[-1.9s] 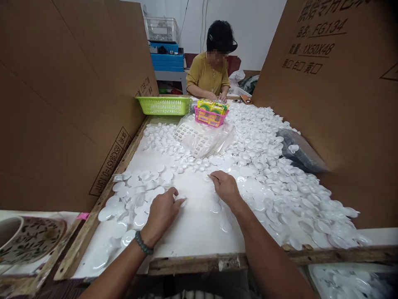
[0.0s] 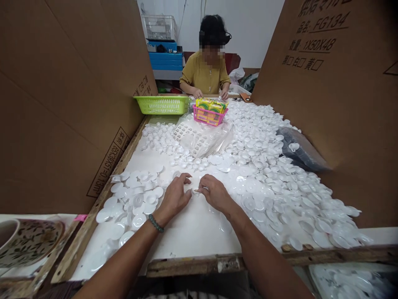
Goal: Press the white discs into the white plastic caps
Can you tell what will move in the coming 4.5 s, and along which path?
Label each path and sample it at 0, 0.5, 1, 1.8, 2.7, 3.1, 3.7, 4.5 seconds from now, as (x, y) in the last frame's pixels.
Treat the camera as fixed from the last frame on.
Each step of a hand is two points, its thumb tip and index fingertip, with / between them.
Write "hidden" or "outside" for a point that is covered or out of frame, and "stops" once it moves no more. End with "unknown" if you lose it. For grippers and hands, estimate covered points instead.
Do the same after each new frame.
white plastic cap: (195, 192) (193, 193) (191, 192) (193, 193) (196, 193) (195, 195) (195, 196) (180, 201)
left hand: (188, 191)/(192, 179) (193, 196)/(194, 186) (193, 194)/(192, 183) (194, 195)/(192, 185) (197, 190)/(191, 192) (197, 190)/(189, 194) (196, 192)/(189, 192) (181, 191)/(178, 191)
right hand: (198, 189)/(200, 192) (196, 188)/(198, 190) (200, 190)/(198, 199) (198, 187)/(197, 193) (197, 198)/(194, 194) (192, 198)/(197, 198) (193, 202)/(194, 194) (183, 205)/(180, 194)

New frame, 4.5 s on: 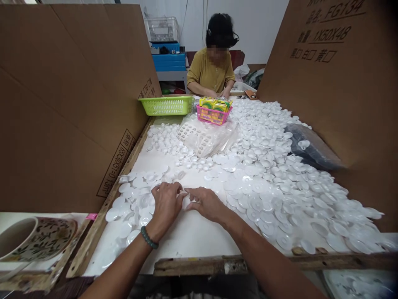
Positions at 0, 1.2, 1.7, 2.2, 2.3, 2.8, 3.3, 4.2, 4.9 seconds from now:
left hand: (186, 191)/(184, 191) (196, 192)/(197, 192) (197, 190)/(196, 184) (197, 190)/(196, 182) (197, 190)/(196, 182) (198, 188)/(197, 178) (201, 185)/(194, 184) (202, 187)/(194, 186) (202, 189)/(193, 188)
right hand: (188, 205)/(185, 194) (204, 178)/(200, 175) (209, 176)/(203, 179) (204, 184)/(196, 178) (204, 185)/(196, 181) (203, 182)/(201, 177) (200, 190)/(198, 183) (198, 193)/(200, 183) (200, 191)/(202, 190)

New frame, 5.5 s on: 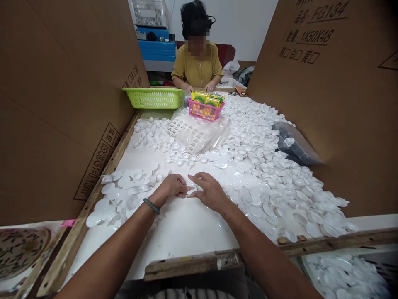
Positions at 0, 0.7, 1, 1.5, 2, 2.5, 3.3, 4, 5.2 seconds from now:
white plastic cap: (192, 189) (183, 191) hidden hidden hidden hidden hidden hidden hidden
white plastic cap: hidden hidden hidden (190, 181) (193, 183) (190, 186) (189, 186) (193, 185) (193, 188)
left hand: (194, 189)/(186, 185) (184, 187)/(180, 186) (186, 182)/(185, 181) (188, 185)/(186, 184) (192, 186)/(192, 183) (192, 188)/(191, 184) (190, 189)/(189, 179) (193, 182)/(192, 181) (194, 185)/(186, 186)
right hand: (190, 194)/(189, 184) (201, 175)/(201, 171) (208, 172)/(208, 177) (195, 173)/(190, 166) (195, 175)/(195, 173) (201, 173)/(199, 170) (195, 186)/(194, 193) (198, 179)/(193, 177) (189, 192)/(198, 190)

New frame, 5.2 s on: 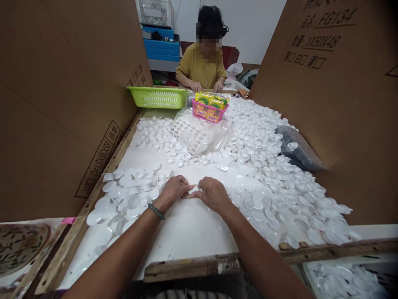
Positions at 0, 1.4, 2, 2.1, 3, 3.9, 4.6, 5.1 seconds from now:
white plastic cap: (194, 189) (184, 191) (184, 191) (184, 191) (184, 191) hidden hidden hidden
left hand: (195, 186)/(188, 187) (185, 178)/(182, 178) (209, 163)/(209, 163) (208, 163)/(209, 163) (190, 176)/(189, 177) (195, 189)/(196, 176) (198, 190)/(197, 177) (195, 188)/(197, 179)
right hand: (190, 193)/(199, 191) (202, 179)/(203, 183) (198, 185)/(195, 185) (200, 183)/(196, 185) (205, 180)/(199, 177) (203, 180)/(203, 185) (202, 180)/(202, 186) (202, 184)/(201, 190)

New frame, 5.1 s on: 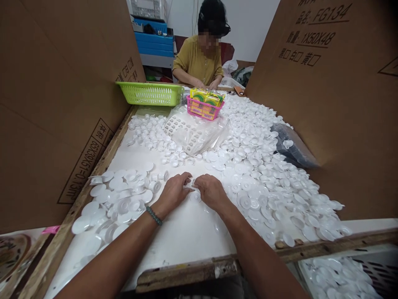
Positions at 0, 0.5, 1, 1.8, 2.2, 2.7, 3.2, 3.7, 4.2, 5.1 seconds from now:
left hand: (192, 189)/(193, 179) (193, 188)/(193, 176) (197, 184)/(197, 178) (192, 177)/(186, 180) (191, 178)/(186, 180) (191, 179)/(187, 180) (186, 173)/(183, 177) (194, 192)/(194, 186) (171, 178)/(171, 176) (191, 193)/(190, 187)
right hand: (198, 184)/(198, 191) (200, 186)/(193, 189) (198, 178)/(195, 183) (193, 185)/(192, 184) (191, 185)/(194, 183) (193, 185)/(193, 182) (190, 184)/(192, 180) (199, 178)/(196, 176) (198, 177)/(197, 179) (196, 187)/(196, 189)

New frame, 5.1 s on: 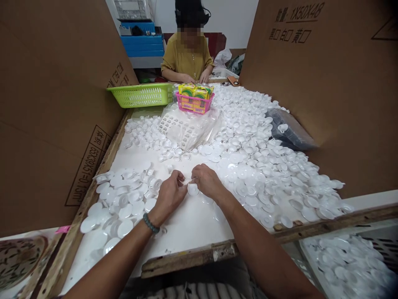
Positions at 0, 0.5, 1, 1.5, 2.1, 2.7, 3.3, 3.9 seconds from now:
left hand: (187, 186)/(185, 180) (187, 184)/(186, 180) (186, 184)/(182, 173) (185, 183)/(182, 173) (184, 184)/(185, 177) (189, 182)/(187, 179) (189, 180)/(183, 185) (188, 176)/(181, 180)
right hand: (192, 180)/(193, 182) (192, 173)/(194, 179) (188, 176)/(187, 182) (190, 180)/(189, 185) (189, 180)/(187, 185) (190, 174)/(187, 173) (192, 176)/(187, 179) (188, 183)/(188, 180)

